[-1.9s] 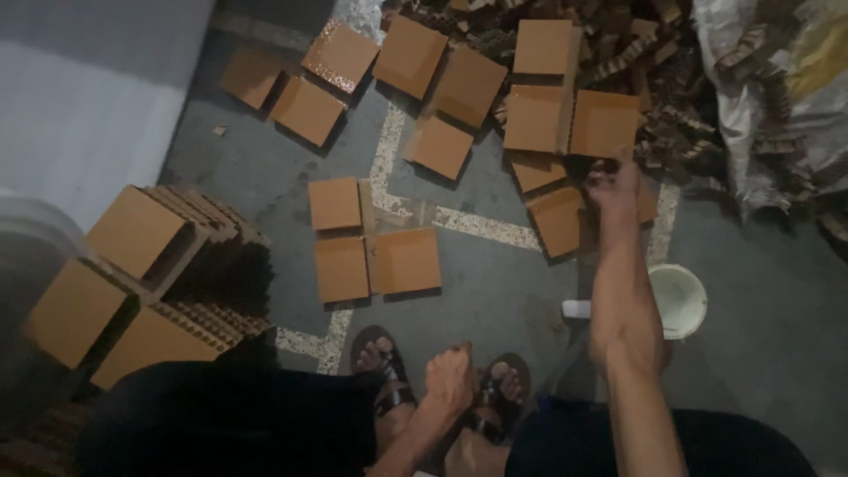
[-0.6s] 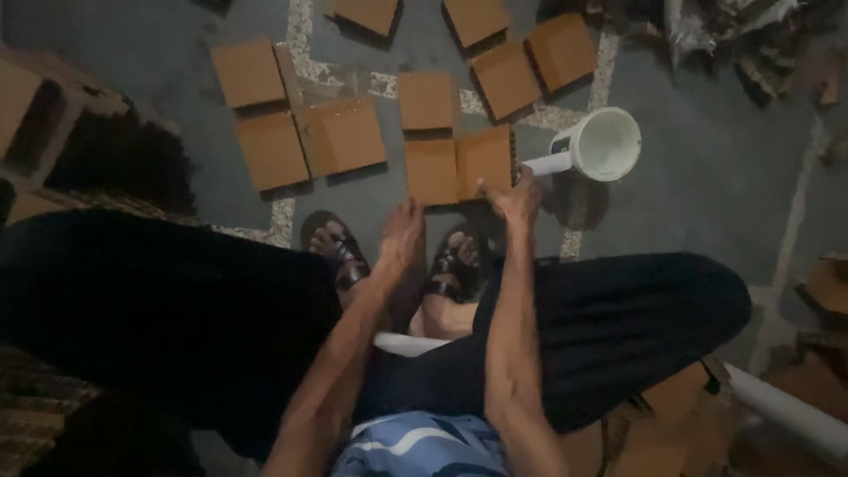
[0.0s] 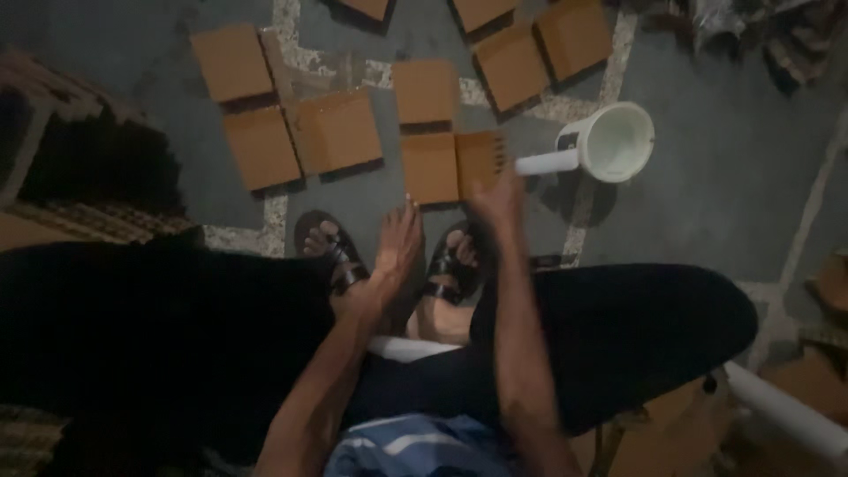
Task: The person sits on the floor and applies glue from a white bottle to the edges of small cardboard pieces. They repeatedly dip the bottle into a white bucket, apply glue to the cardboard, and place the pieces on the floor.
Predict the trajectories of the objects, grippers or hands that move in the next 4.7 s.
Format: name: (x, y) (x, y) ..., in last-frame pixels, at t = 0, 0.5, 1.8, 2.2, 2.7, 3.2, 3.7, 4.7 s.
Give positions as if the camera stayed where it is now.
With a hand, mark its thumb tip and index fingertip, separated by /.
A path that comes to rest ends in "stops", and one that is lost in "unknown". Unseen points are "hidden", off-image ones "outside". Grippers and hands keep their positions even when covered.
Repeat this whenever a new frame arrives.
three-panel brown cardboard corner piece: (440, 146) (437, 146) (451, 175) (457, 173) (448, 184) (442, 183) (447, 185) (451, 184)
left hand: (410, 228)/(413, 202) (425, 93)/(421, 59) (464, 164)/(468, 132) (464, 162)/(473, 131) (464, 172)/(468, 142) (456, 166)/(469, 133) (468, 169)/(467, 154) (471, 167)/(437, 118)
right hand: (476, 180)/(505, 153) (465, 187)/(492, 167) (459, 187)/(485, 162) (502, 193)/(509, 188) (509, 181)/(508, 177) (477, 167)/(468, 171) (494, 169)/(498, 164) (480, 192)/(475, 174)

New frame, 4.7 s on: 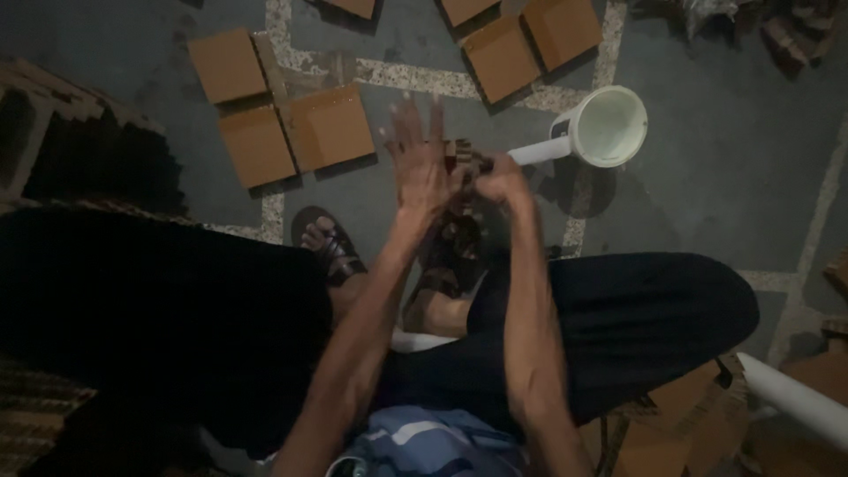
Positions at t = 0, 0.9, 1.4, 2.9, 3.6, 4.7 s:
three-panel brown cardboard corner piece: (443, 172) (421, 136) (423, 177) (432, 198) (443, 211) (449, 222)
left hand: (461, 154)/(423, 104) (480, 203)/(444, 152) (381, 151)/(399, 169) (413, 180)/(416, 151) (425, 189)/(423, 161) (426, 194)/(424, 164)
right hand: (474, 180)/(470, 162) (441, 193)/(458, 185) (624, 208)/(579, 103) (633, 289)/(610, 138) (689, 232)/(663, 95) (661, 207)/(647, 66)

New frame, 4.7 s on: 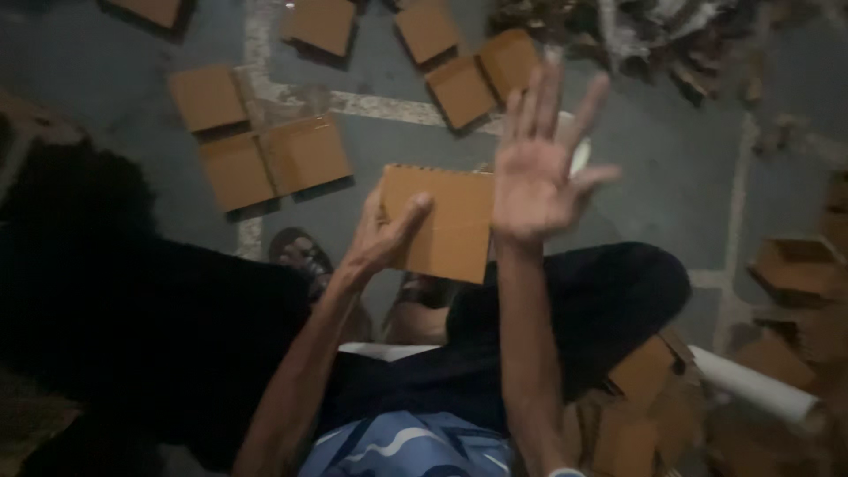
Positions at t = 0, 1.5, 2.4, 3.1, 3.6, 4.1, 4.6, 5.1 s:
three-panel brown cardboard corner piece: (439, 221) (430, 213) (451, 219) (452, 224) (455, 227) (439, 208) (428, 203) (431, 162)
left hand: (419, 194)/(414, 173) (414, 184)/(426, 175) (435, 197)/(431, 176) (439, 197)/(443, 185) (445, 201)/(447, 191) (426, 186)/(426, 174) (408, 179)/(409, 168) (391, 174)/(396, 158)
right hand: (611, 176)/(589, 80) (611, 202)/(599, 100) (649, 171)/(630, 77) (642, 193)/(616, 98) (653, 179)/(631, 80) (606, 256)/(585, 154) (574, 268)/(560, 172) (417, 262)/(482, 222)

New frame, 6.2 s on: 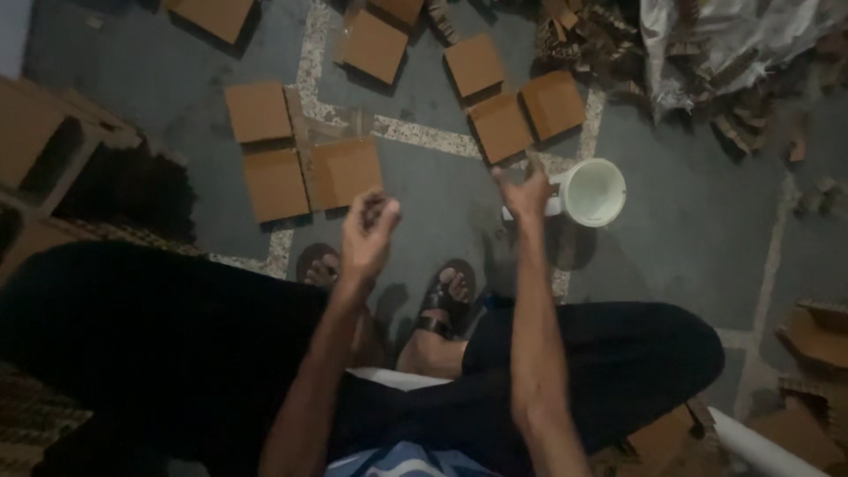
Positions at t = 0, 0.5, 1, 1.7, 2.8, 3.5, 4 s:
three-panel brown cardboard corner piece: (507, 107) (487, 111) (434, 172) (417, 168) (455, 191) (460, 208) (462, 209)
left hand: (394, 206)/(382, 190) (415, 218)/(400, 207) (429, 229)/(406, 201) (421, 243)/(417, 209) (442, 171)/(459, 167) (471, 194)/(475, 176) (464, 193)/(464, 172)
right hand: (497, 169)/(530, 150) (459, 155)/(506, 123) (473, 194)/(490, 181) (436, 191)/(465, 168) (466, 216)/(491, 199) (466, 212)/(487, 195) (501, 239)/(508, 232)

